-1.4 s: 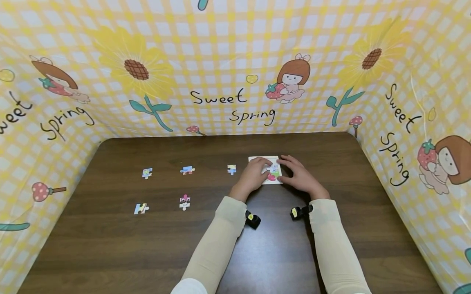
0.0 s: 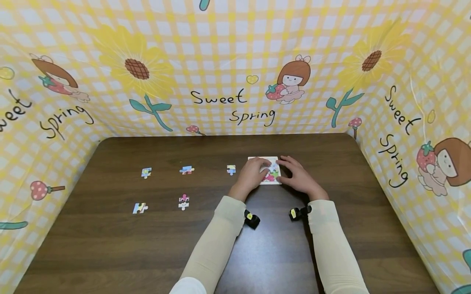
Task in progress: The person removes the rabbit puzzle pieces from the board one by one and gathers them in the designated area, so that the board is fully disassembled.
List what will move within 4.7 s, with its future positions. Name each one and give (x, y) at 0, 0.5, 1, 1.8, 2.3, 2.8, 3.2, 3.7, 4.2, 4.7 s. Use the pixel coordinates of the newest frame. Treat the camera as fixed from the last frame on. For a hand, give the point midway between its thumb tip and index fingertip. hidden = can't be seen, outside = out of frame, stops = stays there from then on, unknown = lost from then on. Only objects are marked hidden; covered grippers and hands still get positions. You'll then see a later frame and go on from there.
white and blue puzzle piece: (273, 168) (269, 168) (247, 180) (230, 195) (231, 196) (231, 197) (231, 197) (234, 198) hidden hidden
left hand: (262, 166) (257, 168) (235, 178) (219, 193) unknown

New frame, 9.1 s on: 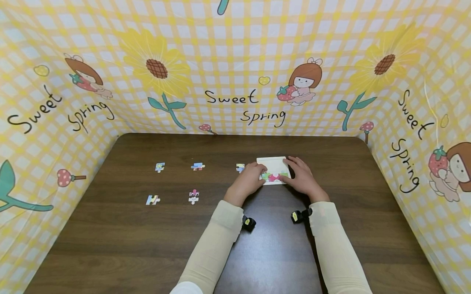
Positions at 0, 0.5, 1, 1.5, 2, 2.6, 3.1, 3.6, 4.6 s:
green puzzle piece with pink corner: (265, 176) (266, 175) (266, 175) (264, 176) (248, 183) (209, 198) (176, 215) (151, 228) (149, 225)
left hand: (258, 175) (258, 174) (258, 173) (257, 175) (240, 182) (200, 197) (167, 215) (144, 226) (143, 223)

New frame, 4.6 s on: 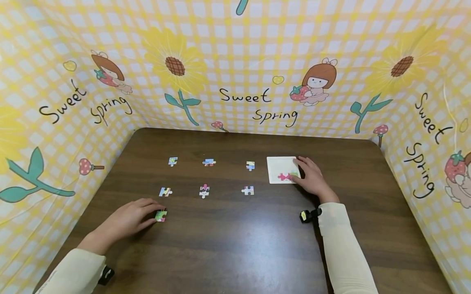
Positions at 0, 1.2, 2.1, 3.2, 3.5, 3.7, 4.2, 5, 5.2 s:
left hand: (156, 213) (197, 190) (275, 172) stops

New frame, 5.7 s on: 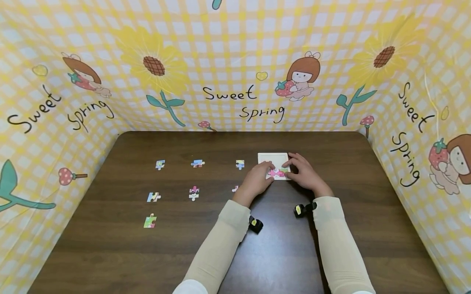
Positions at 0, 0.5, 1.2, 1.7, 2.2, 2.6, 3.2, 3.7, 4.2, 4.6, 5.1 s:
pink puzzle piece: (276, 173) (276, 173) (276, 171) (271, 171) (244, 181) (213, 196) (194, 214) (191, 218) stops
left hand: (266, 172) (264, 170) (264, 168) (259, 168) (233, 179) (203, 193) (184, 210) (181, 214) (181, 215) stops

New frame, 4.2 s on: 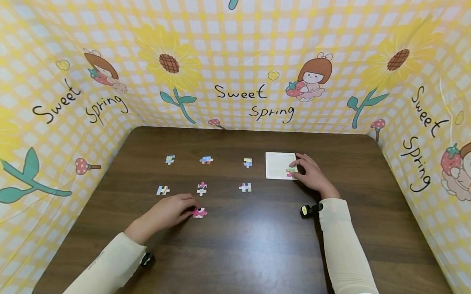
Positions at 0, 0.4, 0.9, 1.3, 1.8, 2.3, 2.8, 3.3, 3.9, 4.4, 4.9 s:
left hand: (189, 209) (189, 210) (190, 212) (190, 214) (191, 214) (193, 210) (242, 177) (277, 164) (282, 171) stops

